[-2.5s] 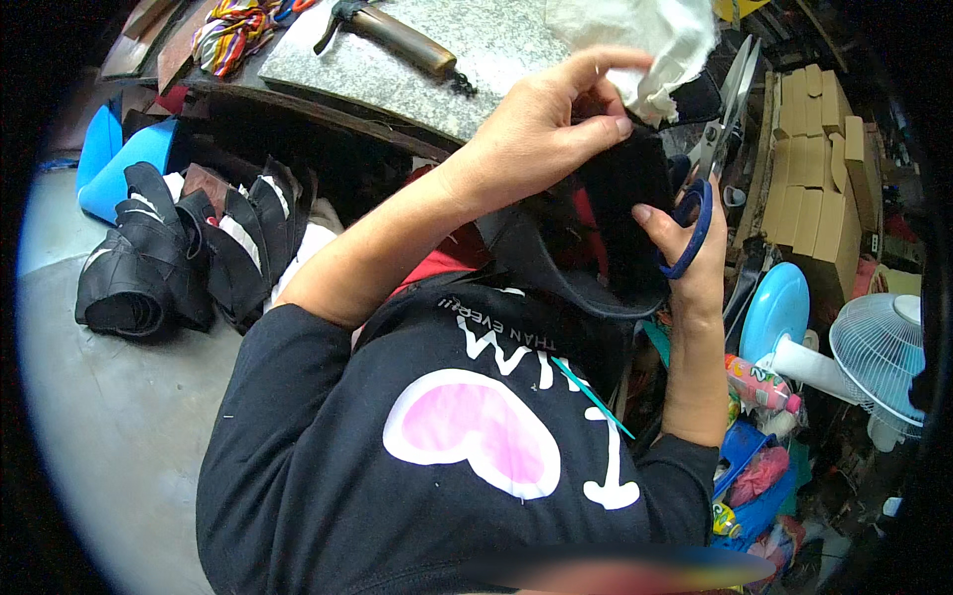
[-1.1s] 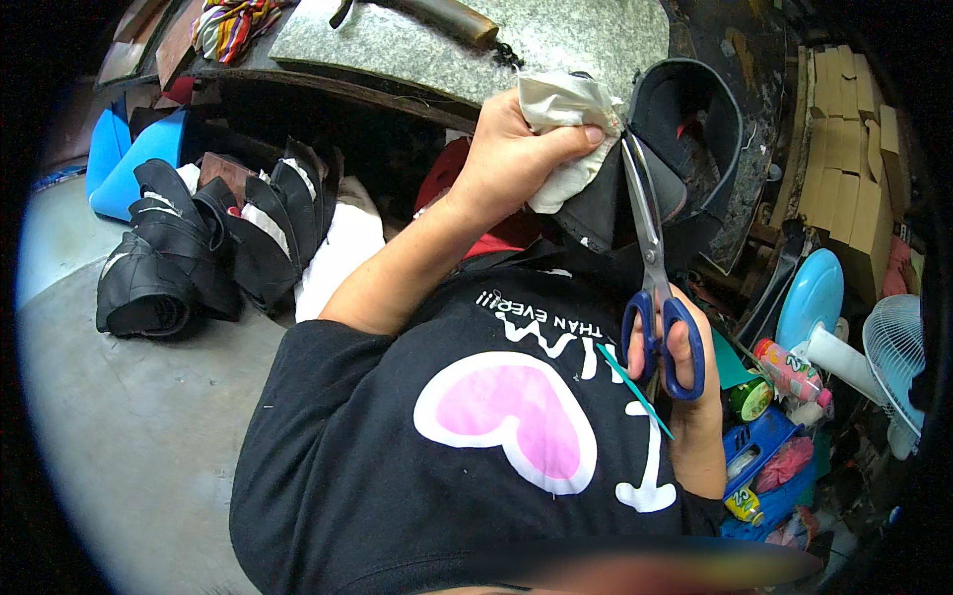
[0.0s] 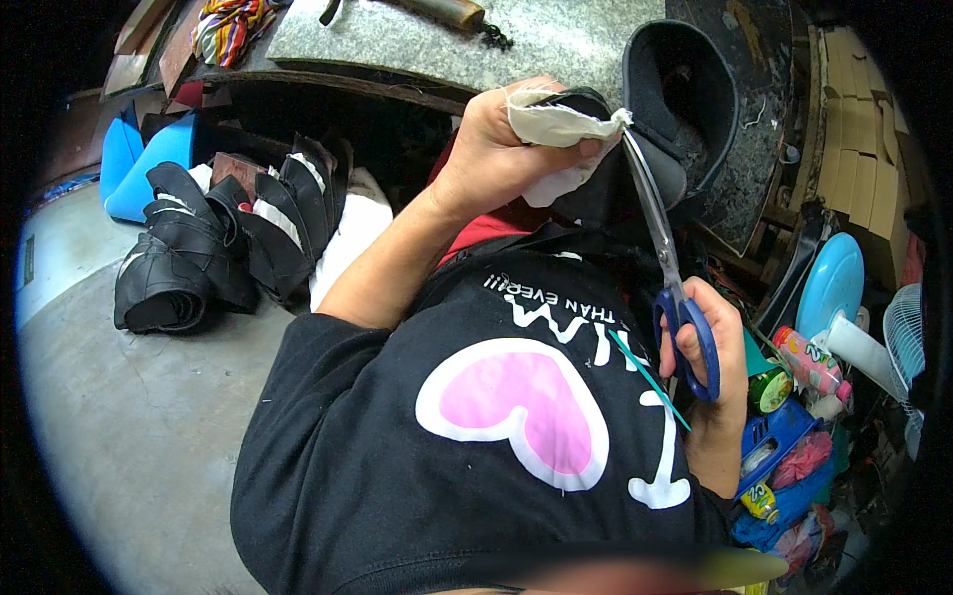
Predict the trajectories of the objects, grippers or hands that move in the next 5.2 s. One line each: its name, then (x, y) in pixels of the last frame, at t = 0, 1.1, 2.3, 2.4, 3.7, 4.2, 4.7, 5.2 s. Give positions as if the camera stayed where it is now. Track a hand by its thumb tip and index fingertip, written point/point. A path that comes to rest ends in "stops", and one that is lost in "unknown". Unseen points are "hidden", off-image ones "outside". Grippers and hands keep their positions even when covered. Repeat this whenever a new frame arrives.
blue-handled scissors: (670, 271) (701, 247) (708, 272) (707, 271) (700, 274) (706, 255) (794, 220) (760, 213)
black leather boot upper with white lining: (640, 141) (707, 75) (679, 124) (680, 127) (678, 137) (672, 131) (676, 126) (683, 136)
left hand: (596, 153)/(591, 127) (632, 131)/(668, 109) (626, 152)/(667, 144) (626, 154)/(668, 146) (628, 169)/(663, 160) (635, 180)/(667, 168) (605, 167)/(658, 145) (650, 135)/(654, 124)
right hand: (669, 332)/(669, 319) (705, 341)/(677, 294) (755, 336)/(677, 330) (755, 333)/(675, 330) (736, 322)/(674, 331) (740, 304)/(679, 303) (785, 267)/(759, 256) (750, 243)/(731, 242)

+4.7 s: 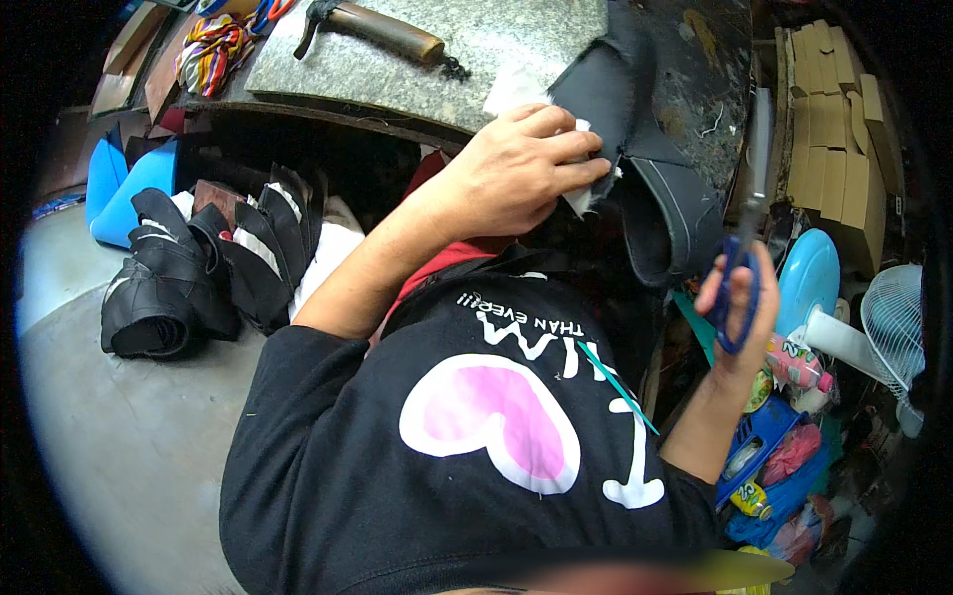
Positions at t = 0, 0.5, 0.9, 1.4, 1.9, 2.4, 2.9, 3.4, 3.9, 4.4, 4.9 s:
blue-handled scissors: (750, 220) (717, 217) (720, 206) (728, 181) (675, 86) (696, 54) (684, 36) (677, 36) (687, 53) stops
black leather boot upper with white lining: (628, 141) (638, 150) (627, 145) (629, 133) (623, 135) (603, 137) (608, 150) (598, 161) (593, 169) (585, 169) (581, 168)
left hand: (561, 187)/(610, 161) (605, 152)/(608, 142) (589, 105)/(588, 92) (628, 162)/(599, 81) (608, 99)/(578, 31) (564, 57)/(558, 58) (586, 64)/(574, 60) (650, 132)/(594, 90) (608, 107)/(590, 93) (619, 105)/(571, 85) (573, 76)/(579, 54)
right hand: (743, 267)/(719, 259) (707, 248)/(690, 249) (699, 244)/(690, 235) (675, 218)/(706, 204) (648, 117)/(668, 108) (645, 102)/(668, 88) (639, 69)/(665, 60) (649, 56)/(634, 60) (644, 78)/(650, 63) (642, 82)/(652, 65) (646, 86)/(652, 66)

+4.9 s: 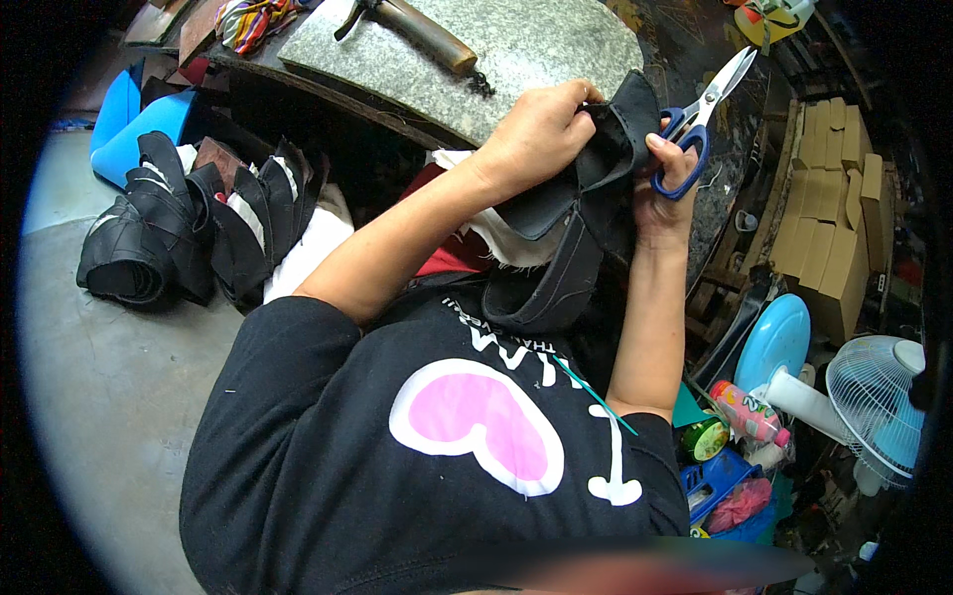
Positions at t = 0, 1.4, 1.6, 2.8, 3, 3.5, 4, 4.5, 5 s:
blue-handled scissors: (701, 113) hidden (678, 133) stops
black leather boot upper with white lining: (578, 201) (582, 101) (525, 112) (495, 127) (503, 136) (493, 129) (487, 126) stops
left hand: (589, 113)/(598, 94) (664, 123)/(644, 81) (646, 131)/(622, 105) (595, 133)/(588, 123) (584, 97)/(568, 86) (594, 127)/(585, 115) (595, 127)/(584, 117) (579, 113)/(566, 105) (588, 129)/(586, 108)
right hand: (654, 135)/(664, 118) (674, 128)/(670, 101) (676, 125)/(647, 102) (606, 135)/(597, 133) (608, 133)/(599, 131) (604, 134)/(597, 126) (604, 135)/(597, 125) (594, 140)/(598, 132) (620, 124)/(607, 114)

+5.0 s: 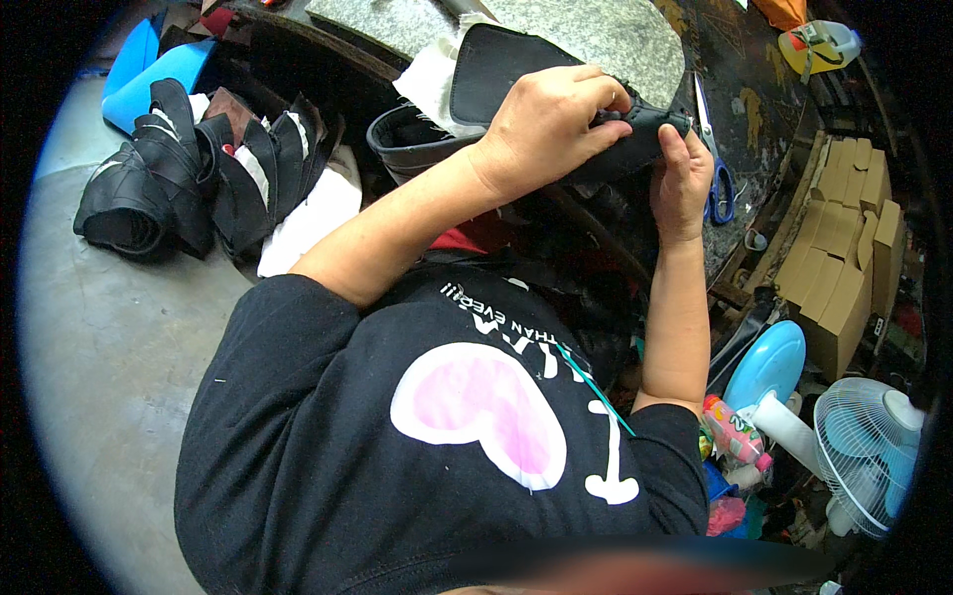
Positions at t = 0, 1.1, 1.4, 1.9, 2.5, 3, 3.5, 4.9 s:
black leather boot upper with white lining: (514, 107) (511, 110) (510, 112) (533, 133) (541, 140) (541, 140) (547, 146) (557, 179)
left hand: (623, 124)/(625, 102) (613, 114)/(606, 99) (616, 122)/(617, 105) (603, 60)/(591, 63) (611, 84)/(597, 88) (609, 116)/(601, 106) (604, 147)/(604, 134) (611, 136)/(601, 123)
right hand: (654, 125)/(643, 112) (639, 127)/(630, 117) (639, 127)/(630, 117) (644, 121)/(636, 113) (629, 132)/(630, 126) (630, 133)/(629, 127) (643, 126)/(636, 110) (683, 140)/(689, 133)

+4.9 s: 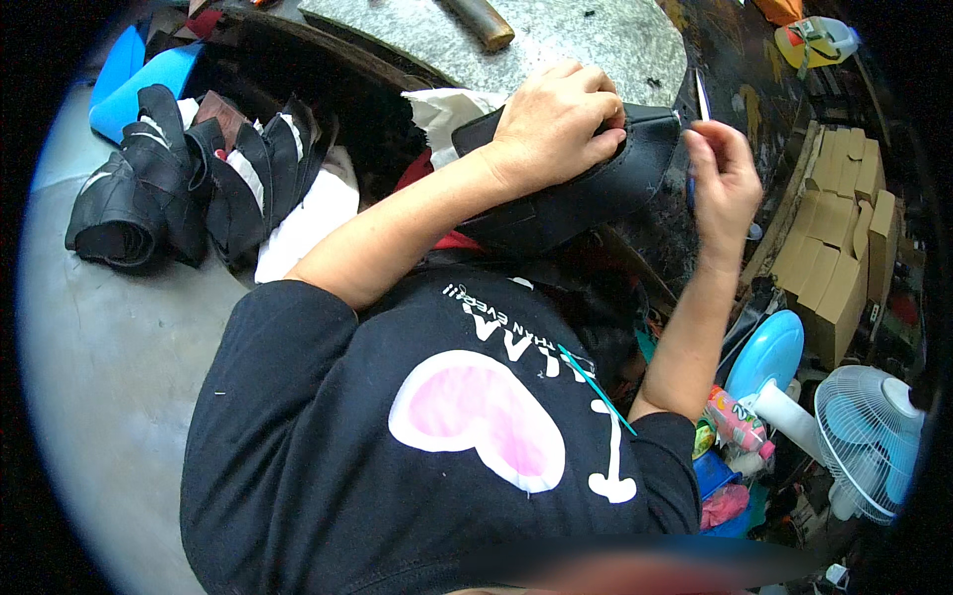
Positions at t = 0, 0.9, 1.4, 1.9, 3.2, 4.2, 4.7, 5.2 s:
blue-handled scissors: (704, 113) (652, 239) (656, 243) (665, 243) (732, 189) stops
black leather boot upper with white lining: (563, 178) (566, 184) (567, 185) (568, 182) (591, 214) (591, 204) stops
left hand: (616, 135)/(607, 122) (616, 143)/(607, 134) (615, 144)/(611, 134) (616, 148)/(613, 137) (631, 143)/(637, 130) (621, 121)/(610, 99) (603, 66)/(597, 61) (627, 114)/(614, 115)
right hand: (687, 138)/(693, 132) (682, 298)/(633, 290) (704, 287)/(636, 297) (707, 279)/(646, 299) (687, 202)/(700, 187) stops

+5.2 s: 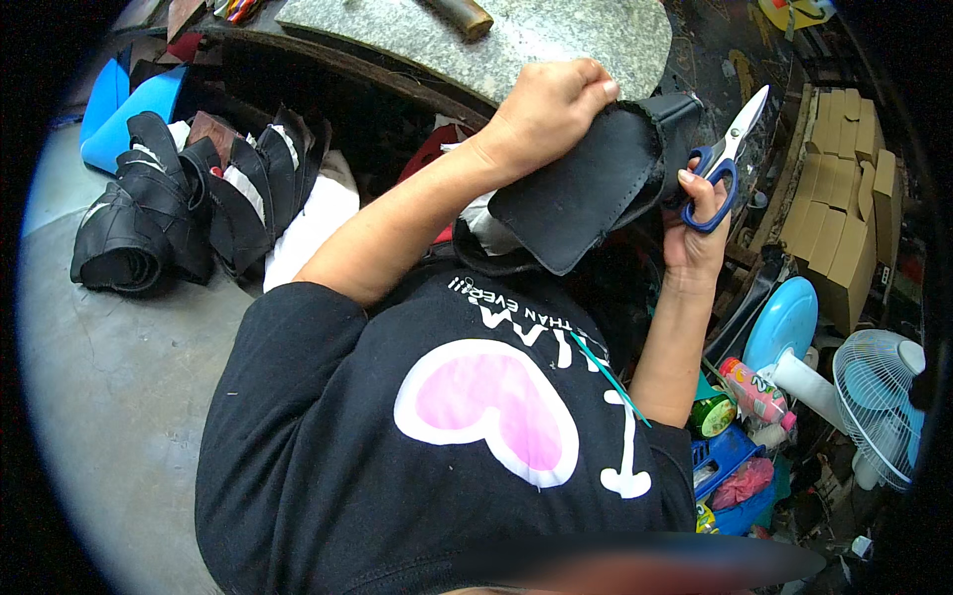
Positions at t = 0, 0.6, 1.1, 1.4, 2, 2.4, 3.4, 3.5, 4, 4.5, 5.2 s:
blue-handled scissors: (728, 153) (725, 154) (713, 140) (714, 139) (718, 144) (771, 168) (701, 97) (700, 97) (689, 91) (695, 97) (657, 150)
black leather boot upper with white lining: (588, 181) (591, 191) (595, 195) (602, 200) (583, 187) (584, 188) (573, 194) (572, 189) (562, 184) (564, 189) (554, 250)
left hand: (616, 88)/(603, 90) (625, 107)/(615, 103) (631, 137)/(635, 119) (641, 138)/(633, 127) (588, 85)/(571, 74) (626, 115)/(624, 97) (630, 105)/(618, 110) (610, 114)/(605, 95) (607, 119)/(601, 103) (601, 133)/(586, 106) (588, 206)/(586, 187)
right hand: (685, 173)/(696, 157) (684, 170)/(695, 155) (675, 168)/(686, 152) (674, 166)/(686, 151) (677, 171)/(688, 153) (696, 166)/(737, 170) (636, 131)/(668, 107) (635, 126)/(665, 106) (630, 123)/(662, 104) (638, 127)/(667, 108) (612, 199)/(646, 163)

